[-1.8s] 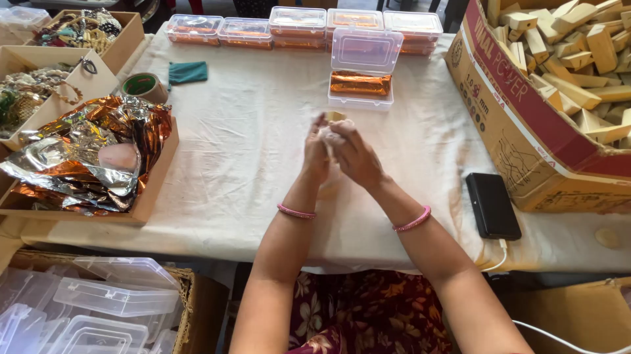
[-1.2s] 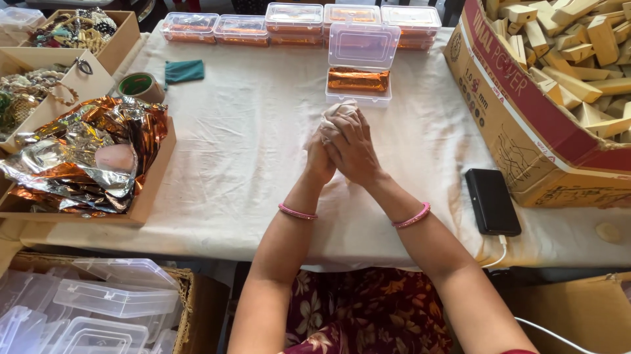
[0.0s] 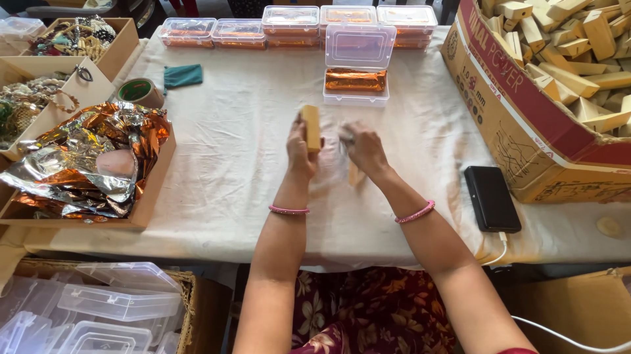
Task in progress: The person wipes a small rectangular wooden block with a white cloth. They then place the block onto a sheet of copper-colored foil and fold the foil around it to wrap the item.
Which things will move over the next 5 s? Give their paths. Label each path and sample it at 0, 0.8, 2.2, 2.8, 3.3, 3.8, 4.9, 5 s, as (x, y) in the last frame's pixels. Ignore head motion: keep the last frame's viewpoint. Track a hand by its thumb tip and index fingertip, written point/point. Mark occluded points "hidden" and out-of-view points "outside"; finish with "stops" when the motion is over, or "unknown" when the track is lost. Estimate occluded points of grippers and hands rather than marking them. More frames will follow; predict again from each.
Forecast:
small rectangular wooden block: (312, 129) (323, 138) (335, 134) (345, 137) (307, 117) (307, 117) (327, 140) (316, 120)
white wiping cloth: (346, 146) (323, 119) (340, 104) (354, 110) (312, 132) (311, 131) (337, 113) (321, 125)
left hand: (300, 123)/(301, 110) (306, 121)/(322, 116) (327, 121)/(335, 111) (344, 129)/(351, 120) (300, 117)/(300, 108) (294, 118)/(312, 112) (319, 124)/(326, 114) (303, 122)/(317, 114)
right hand: (342, 138)/(343, 125) (324, 146)/(324, 132) (352, 129)/(350, 115) (365, 116)/(364, 109) (330, 148)/(318, 137) (309, 166)/(308, 147) (338, 140)/(330, 116) (326, 150)/(314, 129)

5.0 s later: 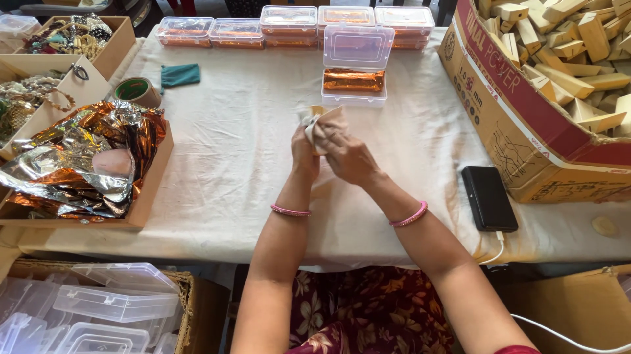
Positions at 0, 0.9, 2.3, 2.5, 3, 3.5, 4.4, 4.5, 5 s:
small rectangular wooden block: (317, 120) (336, 144) (346, 137) (331, 141) (342, 145) (318, 129) (317, 128) (324, 119) (340, 137)
white wiping cloth: (321, 125) (349, 104) (346, 127) (336, 103) (355, 123) (345, 120) (337, 133) (318, 145) (351, 119)
left hand: (304, 122)/(317, 114) (336, 126)/(339, 113) (353, 138)/(348, 120) (327, 122)/(327, 106) (345, 133)/(349, 121) (310, 120)/(309, 108) (309, 122)/(308, 111) (311, 122)/(321, 113) (342, 130)/(340, 119)
right hand: (327, 150)/(315, 129) (352, 117)/(346, 112) (364, 111)/(351, 122) (339, 126)/(345, 103) (365, 118)/(365, 119) (343, 148)/(339, 142) (330, 142)/(330, 125) (322, 152)/(317, 131) (353, 124)/(357, 109)

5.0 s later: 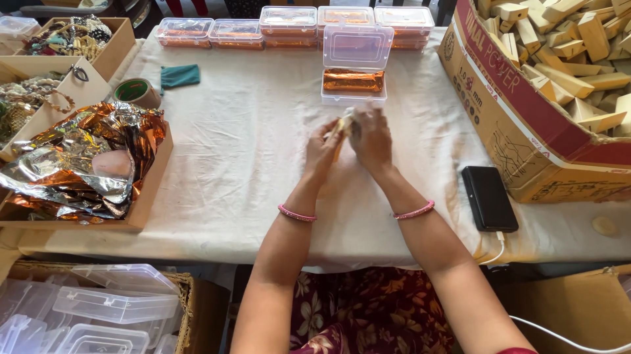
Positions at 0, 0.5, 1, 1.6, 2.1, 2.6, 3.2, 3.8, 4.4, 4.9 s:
small rectangular wooden block: (339, 138) (321, 132) (333, 136) (327, 139) (326, 138) (331, 147) (307, 120) (315, 115) (318, 113) (310, 119)
white wiping cloth: (350, 119) (328, 130) (347, 120) (338, 120) (337, 116) (334, 136) (316, 142) (317, 133) (319, 129) (313, 138)
left hand: (341, 130)/(339, 120) (310, 127)/(314, 114) (325, 126)/(332, 117) (319, 127)/(326, 115) (321, 123)/(328, 115) (339, 144)/(323, 130) (294, 115)/(304, 116) (300, 124)/(309, 113) (303, 122)/(314, 110) (289, 120)/(306, 108)
right hand: (352, 124)/(355, 110) (333, 142)/(327, 129) (351, 130)/(346, 112) (343, 139)/(338, 117) (341, 140)/(337, 108) (345, 139)/(341, 132) (323, 158)/(313, 136) (317, 155)/(309, 134) (315, 152)/(313, 126) (315, 160)/(309, 145)

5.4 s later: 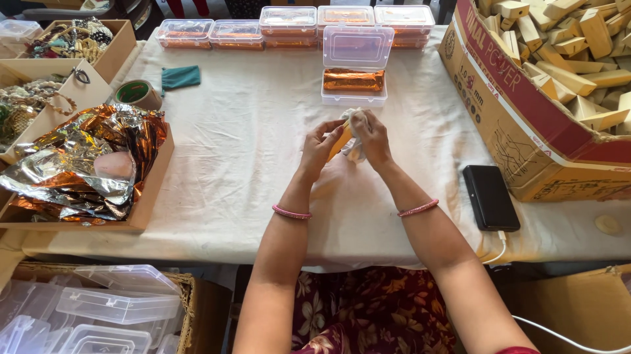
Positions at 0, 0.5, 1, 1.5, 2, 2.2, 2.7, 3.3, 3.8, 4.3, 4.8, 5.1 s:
small rectangular wooden block: (340, 142) (338, 154) (331, 144) (310, 114) (307, 118) (311, 125) (313, 120) (300, 121) (310, 130) (337, 144) (329, 137) (309, 123)
white wiping cloth: (354, 130) (341, 123) (335, 120) (311, 133) (313, 133) (320, 124) (315, 133) (308, 142) (324, 121) (355, 103) (345, 107) (322, 132)
left hand: (341, 128)/(344, 122) (341, 133)/(349, 125) (325, 126)/(329, 113) (296, 120)/(305, 106) (296, 123)/(302, 109) (303, 121)/(312, 108) (298, 117)/(316, 115) (288, 118)/(298, 111) (300, 117)/(315, 109) (333, 127)/(342, 119) (321, 124)/(329, 111) (300, 121)/(305, 106)
right hand: (356, 117)/(353, 114) (339, 136)/(339, 121) (337, 126)/(335, 102) (317, 156)/(307, 144) (316, 157)/(307, 148) (320, 145)/(312, 130) (321, 155)/(311, 147) (318, 161)/(307, 153) (323, 148)/(317, 126) (351, 125)/(344, 107) (339, 130)/(335, 108) (324, 152)/(314, 137)

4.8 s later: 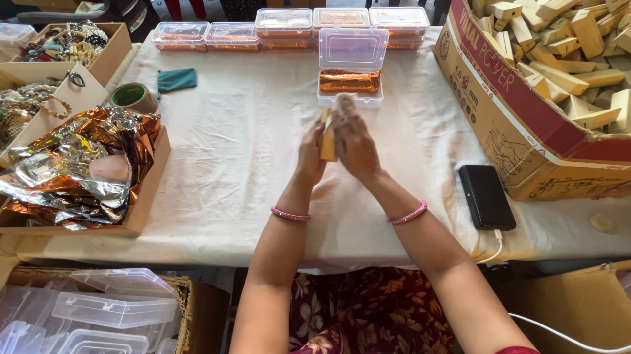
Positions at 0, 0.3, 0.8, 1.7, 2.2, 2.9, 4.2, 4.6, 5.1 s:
small rectangular wooden block: (327, 138) (307, 124) (314, 129) (307, 115) (326, 136) hidden hidden (335, 144) (332, 142)
white wiping cloth: (343, 108) (321, 133) (326, 127) (316, 124) (341, 148) (330, 126) (332, 131) (354, 122) (351, 120)
left hand: (319, 125)/(328, 112) (299, 122)/(304, 108) (294, 118)/(315, 107) (296, 121)/(313, 110) (332, 147)/(321, 121) (324, 142)/(308, 107) (333, 149)/(314, 110) (341, 157)/(316, 112) (342, 153)/(319, 109)
right hand: (338, 131)/(334, 109) (323, 153)/(313, 137) (325, 148)/(319, 132) (317, 148)/(309, 130) (338, 146)/(344, 141) (326, 145)/(323, 133) (334, 145)/(333, 141) (351, 137)/(351, 135) (347, 135)/(349, 132)

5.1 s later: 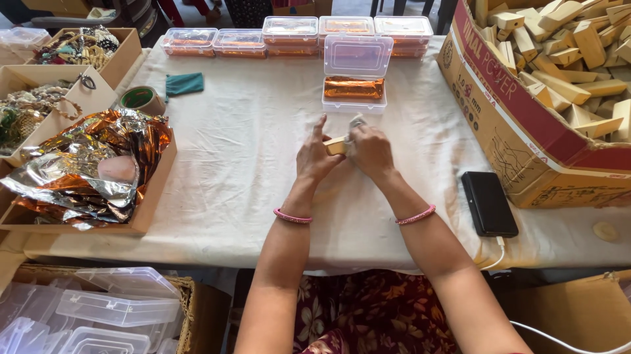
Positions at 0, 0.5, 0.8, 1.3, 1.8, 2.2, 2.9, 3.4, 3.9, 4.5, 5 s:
small rectangular wooden block: (335, 147) (315, 138) (332, 143) (322, 150) (312, 122) (314, 122) (315, 121) (311, 121) (327, 139) (330, 140) (328, 146)
white wiping cloth: (355, 126) (331, 138) (346, 117) (335, 125) (318, 138) (322, 135) (319, 137) (317, 138) (343, 120) (347, 120) (347, 126)
left hand: (345, 158)/(323, 115) (313, 122)/(297, 113) (322, 127)/(328, 114) (318, 128)/(325, 121) (300, 128)/(305, 113) (306, 130)/(310, 113) (306, 129)/(309, 114) (301, 129)/(304, 112) (321, 132)/(325, 114) (325, 134)/(329, 118) (323, 139)/(330, 122)
right hand: (351, 140)/(353, 137) (333, 152)/(329, 146) (344, 139)/(339, 127) (333, 149)/(328, 134) (324, 161)/(317, 153) (331, 157)/(318, 150) (324, 163)/(312, 155) (324, 162)/(311, 156) (340, 142)/(332, 129) (346, 138)/(341, 130) (345, 144)/(339, 137)

